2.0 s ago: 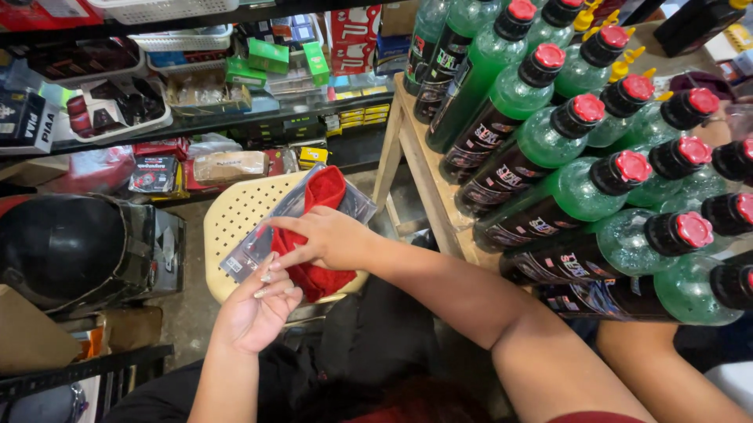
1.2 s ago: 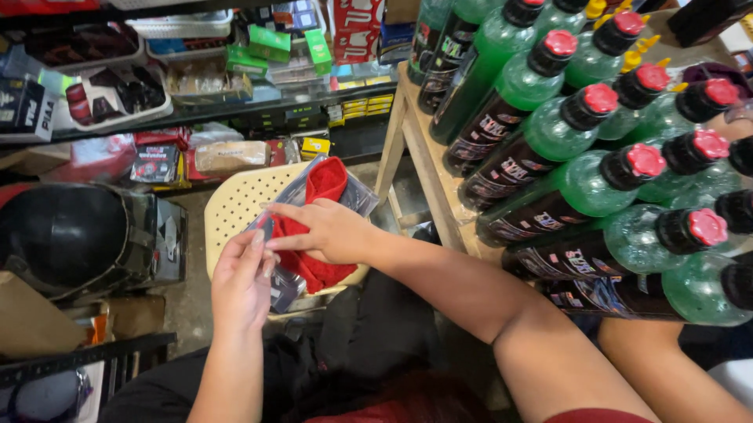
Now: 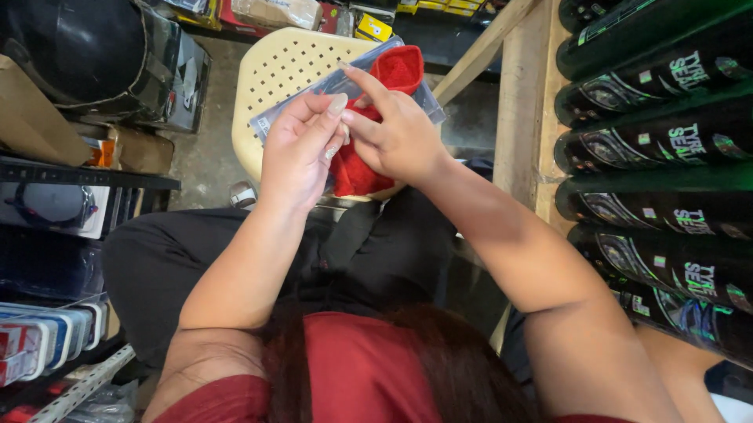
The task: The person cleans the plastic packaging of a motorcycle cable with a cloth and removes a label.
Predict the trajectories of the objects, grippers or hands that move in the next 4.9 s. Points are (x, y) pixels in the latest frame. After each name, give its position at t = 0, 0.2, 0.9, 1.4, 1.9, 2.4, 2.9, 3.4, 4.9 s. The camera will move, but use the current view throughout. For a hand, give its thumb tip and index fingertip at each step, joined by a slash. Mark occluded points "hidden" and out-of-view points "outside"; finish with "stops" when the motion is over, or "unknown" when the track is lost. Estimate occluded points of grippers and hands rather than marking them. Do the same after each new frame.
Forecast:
red cloth: (374, 115) (375, 114) (373, 104) (369, 100) (372, 94) (369, 100) (368, 108) (369, 110) (368, 104)
left hand: (335, 110)/(339, 105) (332, 108)/(338, 108) (340, 118)/(348, 123) (341, 124)/(341, 120) (346, 129)/(340, 118) (348, 130)/(341, 122) (343, 133)/(337, 125) (338, 132)/(334, 132) (322, 124)/(321, 123)
right hand: (356, 136)/(344, 113) (350, 138)/(341, 109) (337, 142)/(358, 123) (340, 138)/(354, 124) (344, 142)/(354, 124) (331, 177)/(360, 125) (323, 213)/(358, 127) (326, 194)/(356, 130) (324, 177)/(334, 119)

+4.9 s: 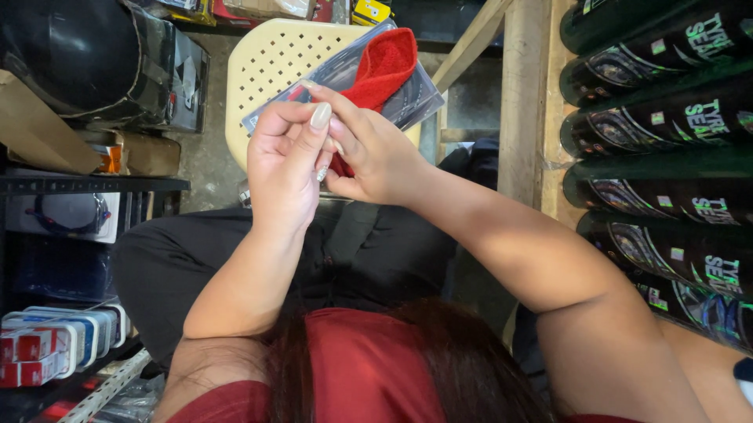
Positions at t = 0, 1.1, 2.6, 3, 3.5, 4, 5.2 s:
red cloth: (365, 96) (354, 96) (353, 114) stops
small white label: hidden (244, 74) (267, 62) (265, 63) (262, 57) hidden (257, 52)
left hand: (317, 119)/(316, 116) (239, 74)/(226, 61) (262, 60)/(259, 60) (267, 59)/(261, 62) (262, 56)/(255, 57) (256, 56)/(252, 56) (256, 53)/(254, 52)
right hand: (322, 172)/(327, 115) (352, 176)/(335, 115) (368, 182)/(340, 145) stops

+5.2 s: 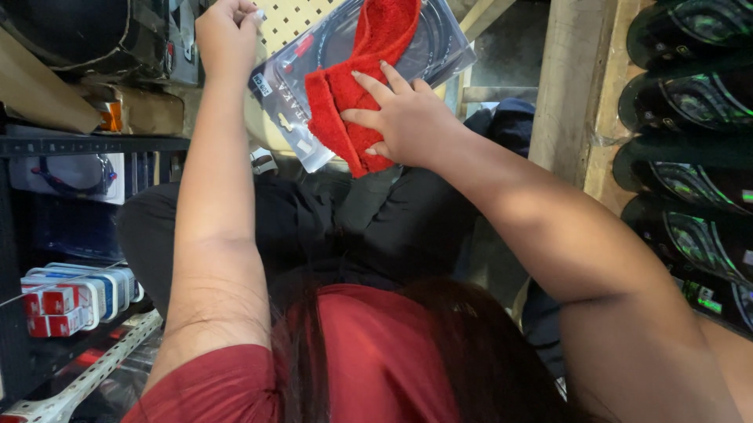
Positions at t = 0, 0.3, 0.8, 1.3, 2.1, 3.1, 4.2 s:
small white label: (259, 14) (259, 13) (260, 12) (260, 12) (265, 9) (264, 13) (271, 31)
left hand: (258, 15)/(255, 14) (258, 14)/(256, 13) (249, 5)/(248, 4) (258, 10)/(254, 9) (262, 10)/(259, 14) (261, 15)/(256, 14) (268, 30)/(263, 30)

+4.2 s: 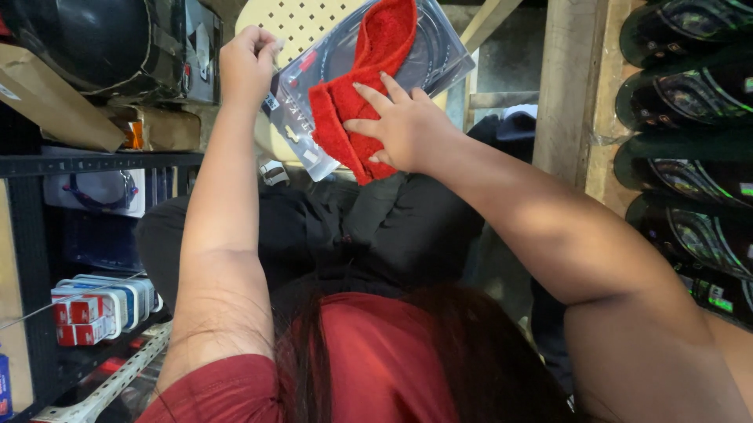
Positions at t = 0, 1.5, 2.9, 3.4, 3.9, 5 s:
clear plastic cable package: (362, 81) (362, 81) (387, 120) (376, 122) (386, 121) (400, 114)
red cloth: (360, 92) (359, 93) (390, 121) (375, 120) (374, 127) (435, 137)
left hand: (276, 44)/(271, 44) (279, 20)/(275, 16) (371, 185)/(343, 97) (362, 182)/(330, 95) (356, 168)/(334, 96) (372, 183)/(339, 95)
right hand: (377, 163)/(347, 124) (377, 164)/(347, 123) (387, 166)/(393, 139) (388, 100)/(384, 68) (379, 106)/(378, 74) (454, 128)/(487, 120)

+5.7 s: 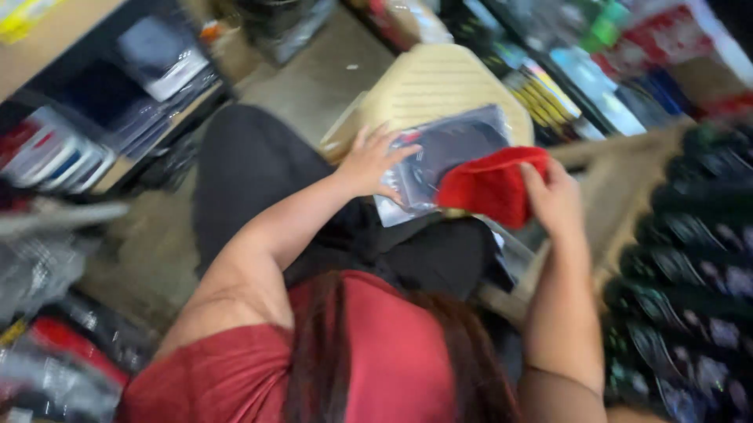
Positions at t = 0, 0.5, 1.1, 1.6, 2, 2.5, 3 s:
clear plastic cable package: (445, 162) (443, 157) (404, 134) (395, 139) (397, 134) (387, 99) (425, 146)
red cloth: (494, 186) (488, 187) (454, 229) (454, 230) (454, 223) stops
left hand: (396, 203)/(413, 143) (389, 186)/(395, 198) (386, 160)/(393, 172) (372, 148)/(346, 120) (377, 196)/(372, 188) (343, 160)/(348, 148) (354, 186)/(366, 180)
right hand: (522, 168)/(527, 162) (500, 172)/(514, 159) (466, 214)/(469, 204) (461, 215)/(467, 192) (465, 209)/(474, 184) stops

